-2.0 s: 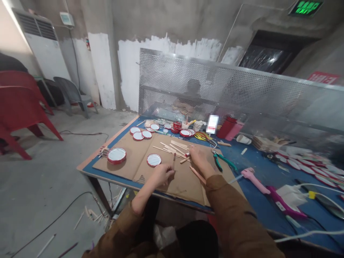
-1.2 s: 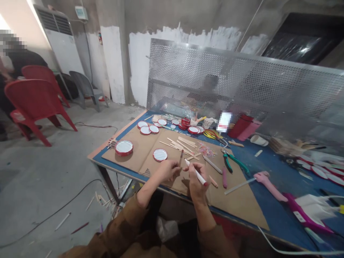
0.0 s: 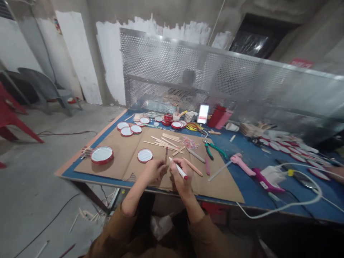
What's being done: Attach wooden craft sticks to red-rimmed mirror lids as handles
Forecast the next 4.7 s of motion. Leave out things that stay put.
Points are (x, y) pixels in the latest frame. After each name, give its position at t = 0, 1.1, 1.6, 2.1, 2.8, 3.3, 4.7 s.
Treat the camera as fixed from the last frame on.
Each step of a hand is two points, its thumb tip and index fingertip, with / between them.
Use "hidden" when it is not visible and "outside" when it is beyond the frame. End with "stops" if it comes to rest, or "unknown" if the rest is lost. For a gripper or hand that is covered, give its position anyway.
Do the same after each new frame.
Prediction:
white marker with red end: (179, 169) (199, 167) (196, 170) stops
light gray marker: (196, 156) (196, 156) (201, 151) (184, 172) (174, 172) stops
right hand: (183, 164)/(181, 164) (208, 157)/(205, 155) (209, 150)/(205, 145) (189, 161)/(190, 164) (181, 164)/(181, 161) (181, 164)/(180, 163) (184, 164)/(183, 163)

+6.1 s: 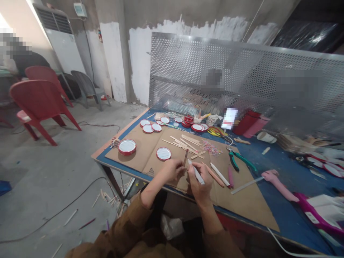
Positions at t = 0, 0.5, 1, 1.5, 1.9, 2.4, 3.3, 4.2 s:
right hand: (201, 167)/(201, 165) (201, 167)/(200, 165) (200, 167)/(199, 166) (201, 167)/(200, 166) (201, 167)/(200, 166) (199, 168)/(199, 166) (209, 168)/(209, 166) (204, 170)/(203, 170)

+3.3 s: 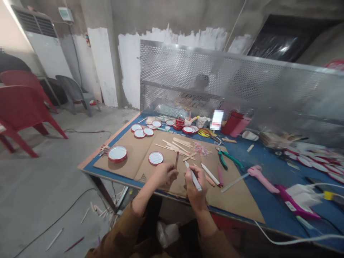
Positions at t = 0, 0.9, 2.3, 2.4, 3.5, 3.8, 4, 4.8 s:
right hand: (200, 170)/(200, 168) (196, 172)/(194, 172) (194, 170)/(192, 172) (193, 170)/(192, 172) (192, 170)/(191, 171) (193, 171)/(192, 172) (192, 170)/(191, 171) (193, 169)/(193, 169)

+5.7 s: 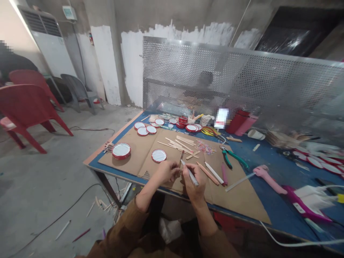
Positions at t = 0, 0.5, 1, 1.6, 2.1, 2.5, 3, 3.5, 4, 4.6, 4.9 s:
brown-colored wooden craft stick: (181, 158) (181, 159) (181, 158) (180, 158) (181, 158) (181, 158) (181, 159) (180, 156) (187, 150) (186, 149) (190, 153)
light gray marker: (191, 174) (192, 174) (190, 174) (191, 175) (192, 175) (191, 175) (192, 175) (193, 174) (197, 167) stops
left hand: (189, 170)/(187, 174) (189, 170)/(187, 174) (189, 169)/(188, 174) (189, 169)/(188, 174) (189, 170)/(187, 174) (190, 170)/(188, 174) (189, 171)/(187, 174) (189, 168)/(187, 171) (194, 162)/(193, 166) (196, 159)/(196, 162) (195, 163)/(196, 166)
right hand: (195, 168)/(194, 168) (197, 168)/(196, 168) (195, 168)/(194, 168) (196, 168)/(195, 168) (196, 168)/(196, 168) (196, 169)/(195, 168) (197, 169)/(196, 168) (199, 168)/(197, 168) (202, 164)/(199, 160) (203, 158)/(203, 157) (205, 160)/(203, 160)

